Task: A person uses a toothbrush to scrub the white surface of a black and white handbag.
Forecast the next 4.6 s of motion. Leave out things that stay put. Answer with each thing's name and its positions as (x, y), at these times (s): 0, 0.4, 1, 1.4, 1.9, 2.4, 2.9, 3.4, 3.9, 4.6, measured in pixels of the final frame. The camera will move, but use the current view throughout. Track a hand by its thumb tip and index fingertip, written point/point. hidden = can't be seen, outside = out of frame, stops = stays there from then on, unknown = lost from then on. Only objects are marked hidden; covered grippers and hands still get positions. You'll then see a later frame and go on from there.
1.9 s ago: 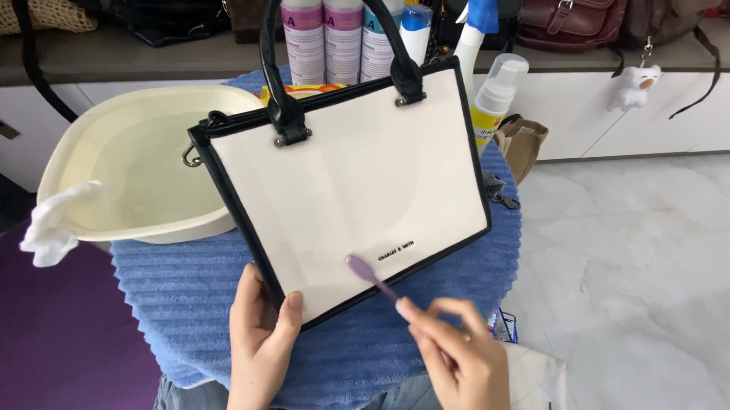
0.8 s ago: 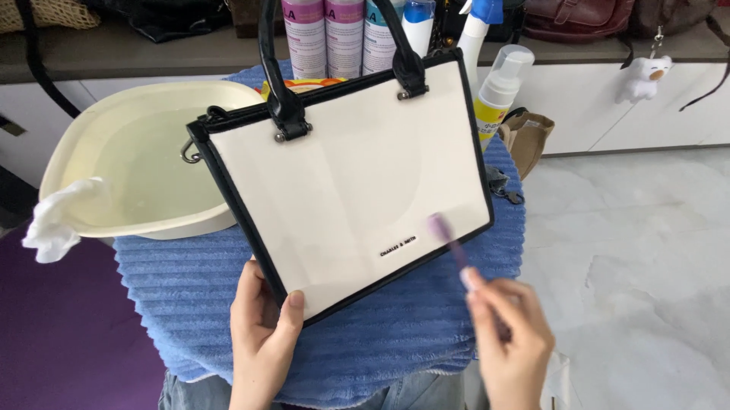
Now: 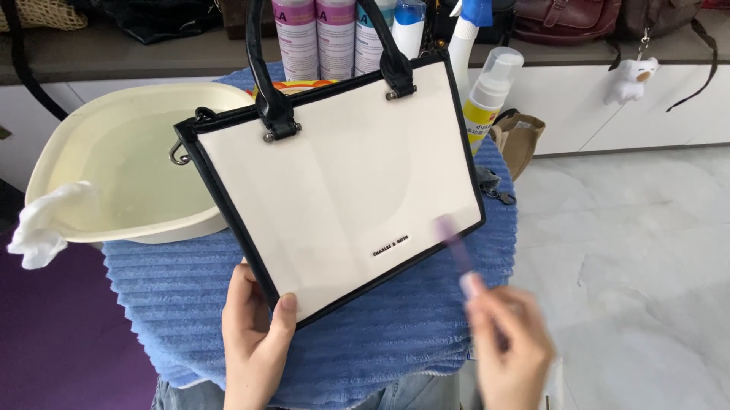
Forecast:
purple toothbrush: (470, 281) (411, 290) (407, 283) (411, 274) (384, 302) (347, 309) (280, 234) (300, 260) (306, 262) (332, 315)
left hand: (288, 293)/(278, 292) (287, 293)/(277, 294) (286, 293)/(276, 297) (287, 293)/(276, 298) (286, 293)/(277, 296) (285, 292)/(278, 294) (284, 294)/(281, 281) (284, 296)/(275, 295) (283, 296)/(280, 279) (242, 324)/(260, 288)
right hand: (470, 305)/(468, 291) (422, 315)/(411, 291) (417, 311)/(406, 287) (424, 299)/(413, 278) (407, 326)/(385, 302) (380, 324)/(355, 307) (326, 249)/(287, 233) (338, 274)/(303, 257) (342, 271)/(311, 255) (365, 321)/(337, 311)

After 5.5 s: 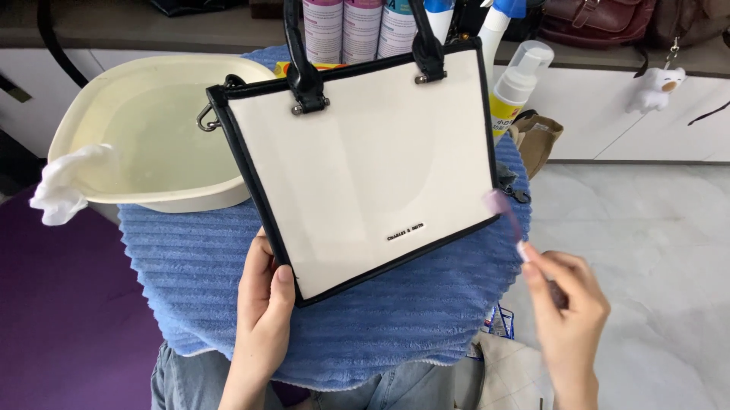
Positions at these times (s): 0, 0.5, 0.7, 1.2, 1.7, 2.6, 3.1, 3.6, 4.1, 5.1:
black and white handbag: (362, 169) (361, 168) (362, 170) (359, 171) (362, 173) (366, 175) (390, 198) (470, 182) (417, 165) (409, 174)
purple toothbrush: (522, 248) (420, 301) (389, 298) (517, 194) (419, 210) (517, 221) (556, 134) outside (509, 220) (504, 303)
left hand: (283, 264)/(294, 266) (280, 266)/(294, 266) (279, 266)/(294, 260) (283, 268)/(290, 278) (283, 267)/(290, 279) (285, 277)/(288, 285) (279, 293)/(295, 280) (326, 259)/(309, 205) (392, 304)/(376, 220) (371, 265)/(359, 217)
right hand: (526, 268)/(527, 250) (436, 322)/(430, 300) (414, 312)/(400, 290) (525, 209)/(524, 190) (437, 226)/(429, 206) (529, 237)/(529, 215) (508, 174)/(517, 156) (592, 233)/(608, 201) (436, 221)/(457, 211) (528, 322)/(504, 299)

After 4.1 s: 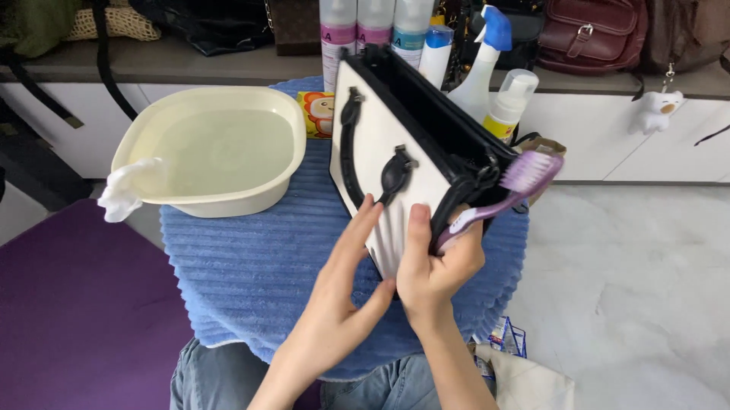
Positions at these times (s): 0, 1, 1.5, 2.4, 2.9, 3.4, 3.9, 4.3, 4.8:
purple toothbrush: (488, 210) (486, 281) (465, 281) (488, 255) (530, 224) (508, 259) (478, 248) (483, 255) (485, 292)
left hand: (390, 279)/(377, 208) (373, 248)/(364, 210) (395, 283)/(384, 277) (386, 292)/(383, 278) (387, 292)/(383, 279) (389, 291)/(385, 278) (388, 291)/(386, 279) (389, 291)/(385, 280) (393, 288)/(385, 276)
right hand: (427, 211)/(445, 204) (506, 294)/(488, 280) (478, 285)/(478, 280) (516, 253)/(506, 252) (544, 233)/(542, 223) (515, 268)/(515, 260) (489, 253)/(489, 250) (499, 257)/(493, 258) (505, 289)/(501, 279)

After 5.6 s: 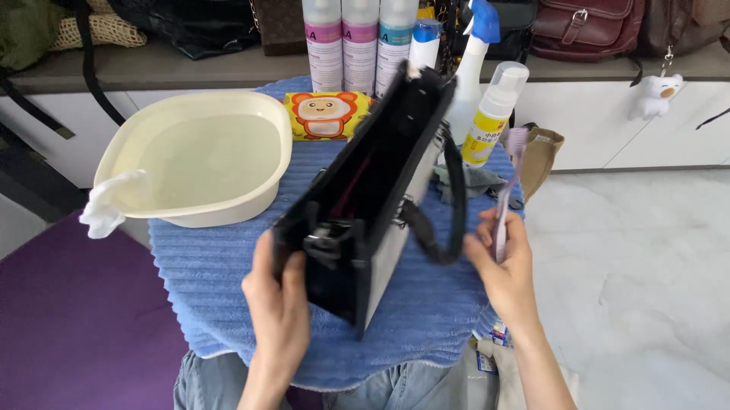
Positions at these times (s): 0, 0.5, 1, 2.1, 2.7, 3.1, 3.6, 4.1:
black and white handbag: (371, 199) (392, 224) (398, 237) (363, 214) (361, 204) (363, 197) stops
purple toothbrush: (505, 205) (548, 233) (574, 302) (483, 71) (419, 198) (329, 245) (330, 248) (318, 230)
left hand: (295, 255)/(296, 230) (278, 222)/(286, 199) (278, 252)/(284, 216) (306, 262)/(275, 220) (291, 265)/(266, 216) (298, 268)/(260, 219) (298, 273)/(268, 224) (296, 272)/(271, 223)
right hand: (466, 238)/(480, 221) (473, 263)/(498, 234) (476, 310)/(504, 289) (462, 86)/(464, 58) (421, 226)/(428, 183) (360, 260)/(340, 233) (367, 262)/(335, 242) (362, 241)/(321, 225)

